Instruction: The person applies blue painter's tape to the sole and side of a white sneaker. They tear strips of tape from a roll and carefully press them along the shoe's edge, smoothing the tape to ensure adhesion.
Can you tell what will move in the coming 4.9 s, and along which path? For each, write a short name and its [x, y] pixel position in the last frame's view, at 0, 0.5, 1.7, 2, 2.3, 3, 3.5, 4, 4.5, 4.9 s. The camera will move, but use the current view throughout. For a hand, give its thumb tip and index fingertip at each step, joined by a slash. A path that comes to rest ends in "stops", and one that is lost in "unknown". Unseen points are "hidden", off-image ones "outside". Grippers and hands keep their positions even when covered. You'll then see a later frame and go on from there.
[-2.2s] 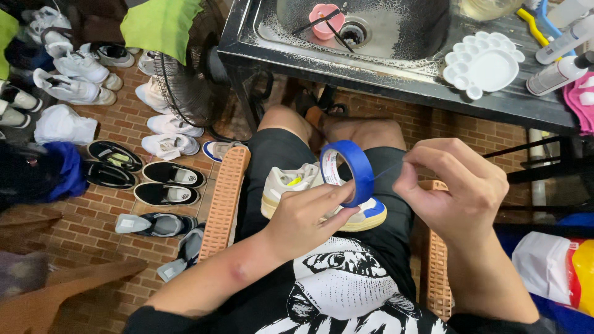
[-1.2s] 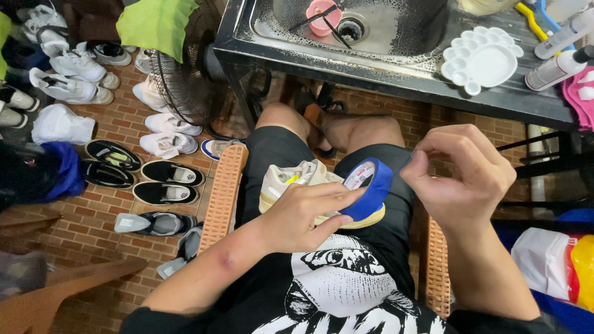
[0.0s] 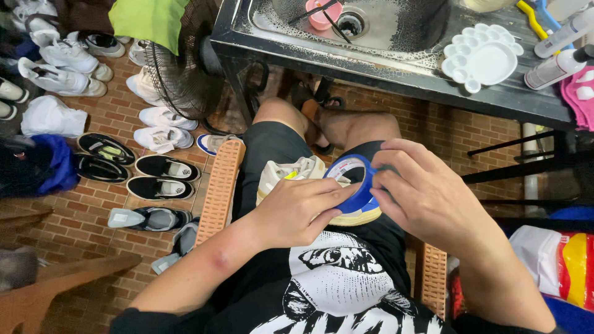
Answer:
blue painter's tape roll: [351, 183] [353, 183] [319, 183] [319, 169] [305, 183] [335, 152] [317, 116] [308, 125] [247, 52] [220, 24]
strip of blue tape: hidden hidden [400, 154] [401, 150] [382, 162] [406, 159] [363, 146] [361, 158] [357, 198] [388, 182]
left hand: [337, 208]/[359, 185] [339, 211]/[362, 187] [325, 208]/[321, 193] [320, 192]/[321, 181] [325, 171]/[336, 166] [347, 151]/[343, 159] [339, 143]/[343, 146] [331, 152]/[333, 164] [270, 56]/[265, 65] [251, 36]/[242, 26]
right hand: [369, 187]/[379, 185] [375, 180]/[385, 173] [464, 141]/[463, 140] [465, 142]/[464, 144] [442, 153]/[443, 153] [467, 157]/[414, 135] [367, 157]/[362, 131] [358, 161]/[368, 162] [351, 218]/[364, 212] [407, 173]/[400, 185]

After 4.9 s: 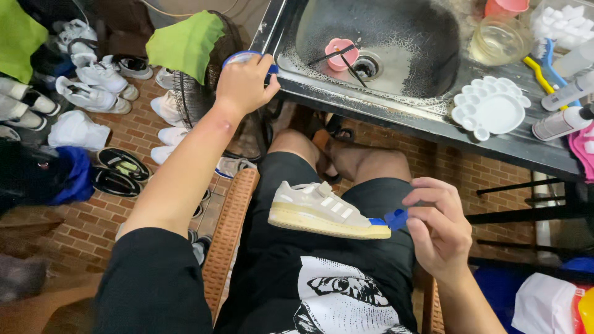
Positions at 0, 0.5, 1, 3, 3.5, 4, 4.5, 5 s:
blue painter's tape roll: [249, 63] [244, 91] hidden [178, 127] [260, 38] [266, 57] [264, 76] [264, 76]
strip of blue tape: [396, 219] [392, 212] [386, 225] hidden hidden hidden [357, 210] [365, 214]
left hand: [274, 74]/[267, 64] [337, 145]/[349, 123] [202, 138]/[206, 133] [215, 136]/[197, 124] [272, 63]/[273, 28] [272, 67]/[277, 67] [351, 223]/[367, 196] [359, 223]/[368, 206]
right hand: [414, 212]/[407, 222] [407, 221]/[396, 213] [401, 230]/[391, 227] unknown

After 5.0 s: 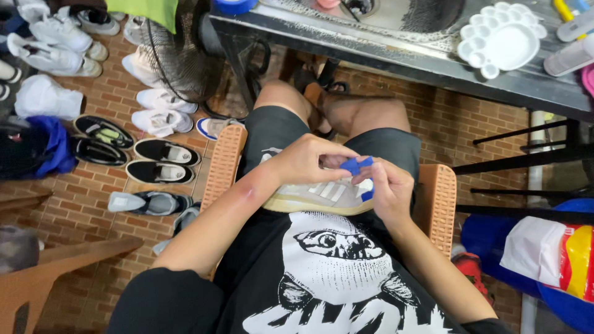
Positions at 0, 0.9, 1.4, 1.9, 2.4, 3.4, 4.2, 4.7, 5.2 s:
strip of blue tape: [356, 165] [362, 152] [358, 143] [354, 147] [355, 152] [358, 160] [360, 167] [337, 163] [344, 155]
left hand: [351, 176]/[359, 156] [347, 181]/[355, 127] [339, 148]/[342, 142] [341, 163]/[346, 128] [336, 155]/[339, 145] [336, 162]/[337, 161] [331, 151]/[332, 153] [324, 135]/[329, 124] [316, 125]/[335, 115]
right hand: [374, 160]/[356, 169] [383, 146]/[357, 178] [381, 133]/[355, 176] [374, 134]/[356, 177] [383, 147]/[358, 166] [390, 148]/[369, 180] [414, 170]/[381, 175] [351, 199]/[340, 188] [370, 179]/[352, 176]

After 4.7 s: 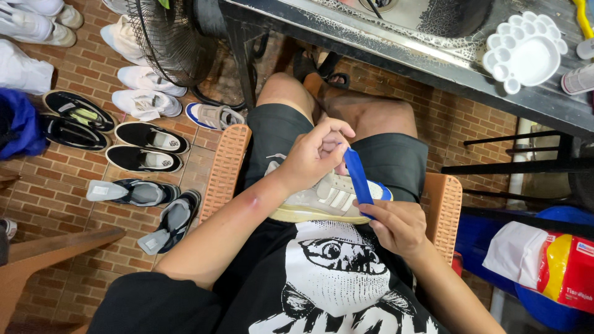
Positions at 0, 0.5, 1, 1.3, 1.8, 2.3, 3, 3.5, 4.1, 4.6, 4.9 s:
strip of blue tape: [358, 179] [367, 172] [371, 163] [375, 156] [385, 166] [419, 185] [372, 171] [350, 173] [347, 164] stops
left hand: [344, 147]/[350, 136] [340, 138]/[360, 128] [358, 159]/[358, 135] [353, 144]/[354, 119] [350, 144]/[353, 130] [357, 159]/[374, 141] [362, 168]/[369, 165] [362, 168]/[365, 174] [360, 164]/[366, 157] [355, 162]/[362, 155] [356, 165]/[361, 158]
right hand: [373, 220]/[359, 206] [394, 200]/[371, 192] [385, 174]/[398, 181] [390, 168]/[399, 154] [400, 181]/[405, 177] [416, 179]/[424, 177] [373, 171]/[381, 149] [370, 179]/[371, 183] [434, 85]/[433, 83] [429, 73]/[435, 71] [432, 74]/[473, 65]

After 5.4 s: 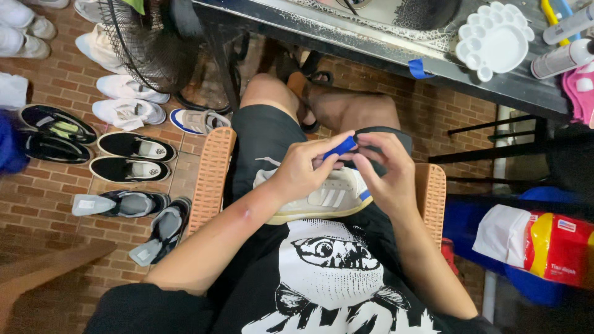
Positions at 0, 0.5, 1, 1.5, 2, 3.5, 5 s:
white sneaker with yellowed sole: [317, 198] [317, 198] [324, 200] [322, 197] [374, 177] [330, 189] [338, 192]
strip of blue tape: [340, 148] [347, 155] [459, 165] [469, 188] [472, 186] [350, 190] [354, 188]
left hand: [337, 158]/[351, 136] [340, 161]/[346, 118] [361, 186]/[364, 154] [364, 219]/[378, 172] [378, 157]/[322, 108] [328, 195]/[322, 168] [333, 191]/[329, 170]
right hand: [360, 152]/[367, 133] [359, 147]/[362, 141] [461, 159]/[495, 149] [474, 183]/[472, 179] [469, 183]/[484, 168] [346, 194]/[348, 175] [352, 189]/[352, 180]

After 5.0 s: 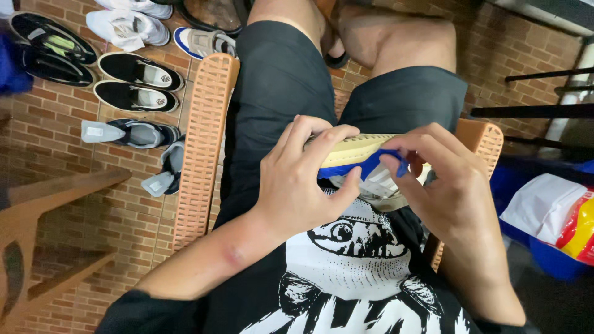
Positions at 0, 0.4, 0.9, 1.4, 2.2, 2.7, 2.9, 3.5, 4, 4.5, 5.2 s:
white sneaker with yellowed sole: [362, 165] [375, 161] [369, 164] [366, 160] [366, 159] [365, 159] [372, 157] [381, 158] [381, 155] stops
strip of blue tape: [385, 161] [388, 174] [384, 179] [380, 173] [375, 175] [370, 170] [369, 170] [358, 176] [358, 176] [356, 175] [358, 179]
left hand: [354, 165]/[353, 134] [350, 167]/[358, 137] [348, 167]/[357, 139] [344, 166]/[354, 141] [344, 166]/[351, 143] [343, 165]/[349, 144] [341, 168]/[344, 148] [336, 178]/[336, 154] [335, 183]/[339, 154] [336, 175]/[342, 153] [337, 170]/[340, 156]
right hand: [383, 161]/[385, 149] [378, 169]/[383, 162] [372, 171]/[380, 167] [367, 164]/[378, 161] [362, 167]/[374, 161] [360, 165]/[380, 152] [359, 165]/[375, 157] [352, 171]/[362, 163] [354, 171]/[361, 167] [354, 169]/[360, 168] [352, 170]/[362, 182]

